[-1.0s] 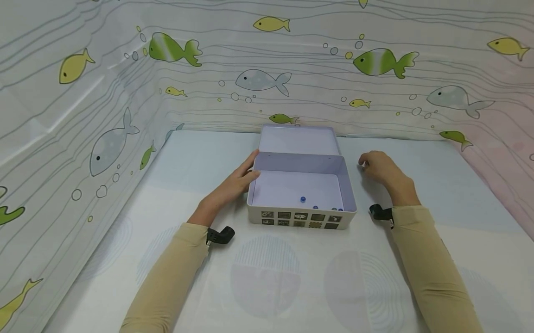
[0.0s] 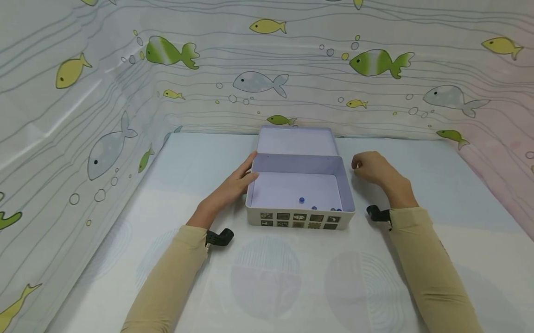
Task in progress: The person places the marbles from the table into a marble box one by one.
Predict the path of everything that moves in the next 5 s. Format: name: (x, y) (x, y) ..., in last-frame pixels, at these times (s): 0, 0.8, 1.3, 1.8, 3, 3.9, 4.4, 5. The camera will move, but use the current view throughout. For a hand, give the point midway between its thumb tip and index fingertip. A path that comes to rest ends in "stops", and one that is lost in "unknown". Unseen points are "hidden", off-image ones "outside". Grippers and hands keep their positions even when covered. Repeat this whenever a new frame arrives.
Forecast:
brownish glass marble: (356, 166) (347, 158) (332, 161) (322, 173) (311, 198) stops
right hand: (351, 169) (343, 159) (327, 163) (317, 176) (307, 204) (309, 192) (327, 172) (353, 161)

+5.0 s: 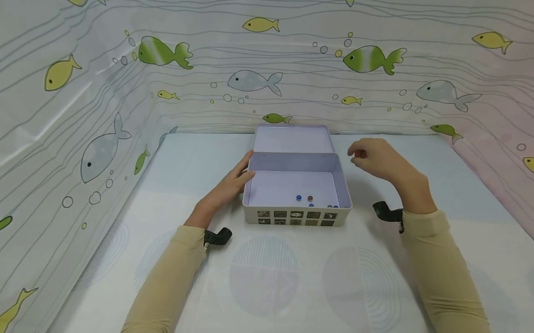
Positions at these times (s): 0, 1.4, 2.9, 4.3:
green glass marble: hidden (389, 172) (382, 164) (341, 164)
right hand: (348, 158) (388, 170) (380, 164) (338, 164)

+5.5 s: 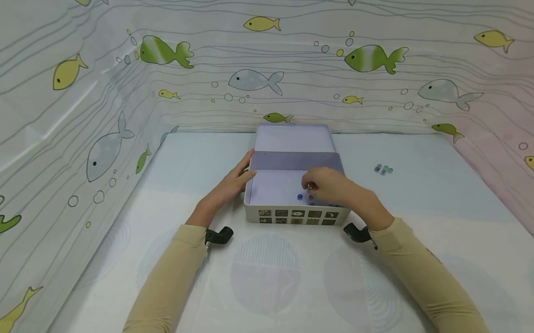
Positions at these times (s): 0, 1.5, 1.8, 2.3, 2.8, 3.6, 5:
right hand: (302, 193) (302, 190) (306, 182) (319, 170) (340, 159) (379, 155) (389, 168)

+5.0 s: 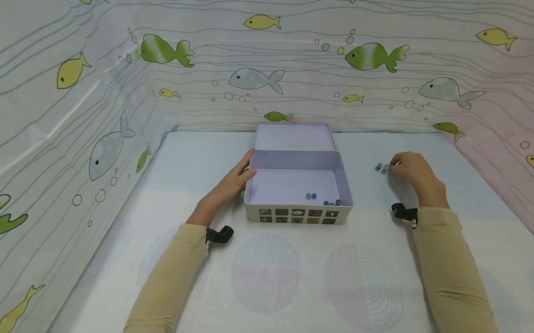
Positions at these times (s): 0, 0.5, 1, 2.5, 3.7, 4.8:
teal glass marble: (390, 168) (390, 169) (390, 168) (360, 161) (315, 186) (310, 193)
right hand: (389, 167) (390, 169) (390, 168) (356, 162) (312, 191) (306, 198)

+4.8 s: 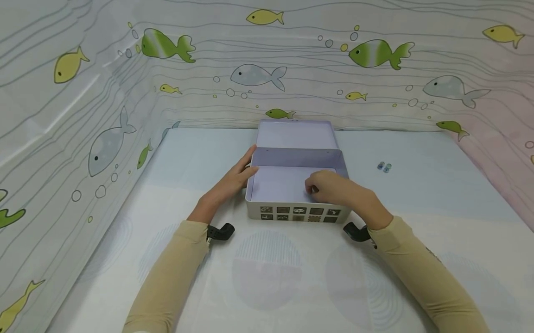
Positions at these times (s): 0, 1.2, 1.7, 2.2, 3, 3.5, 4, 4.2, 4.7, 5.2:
blue-green glass marble: (386, 170) hidden hidden hidden (385, 170) (383, 170) (378, 169) (375, 167) (368, 162) (357, 156)
right hand: (308, 196) (335, 164) (355, 160) (373, 160) (383, 167) (381, 173) (375, 172) (372, 169) (364, 162) (352, 157)

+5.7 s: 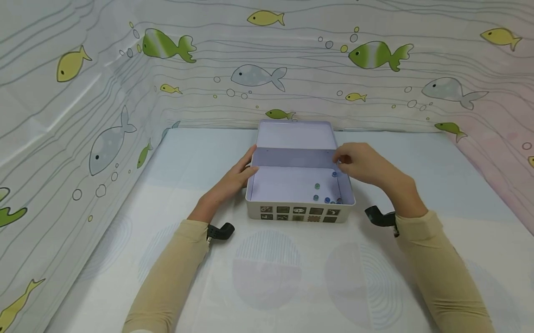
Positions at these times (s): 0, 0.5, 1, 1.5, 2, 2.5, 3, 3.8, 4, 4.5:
blue-green glass marble: (337, 162) (320, 176) (310, 187) (309, 190) (305, 196) stops
right hand: (333, 164) (314, 180) (305, 192) (304, 195) (302, 196) (305, 187) (316, 175) (349, 156) (354, 158) (370, 160)

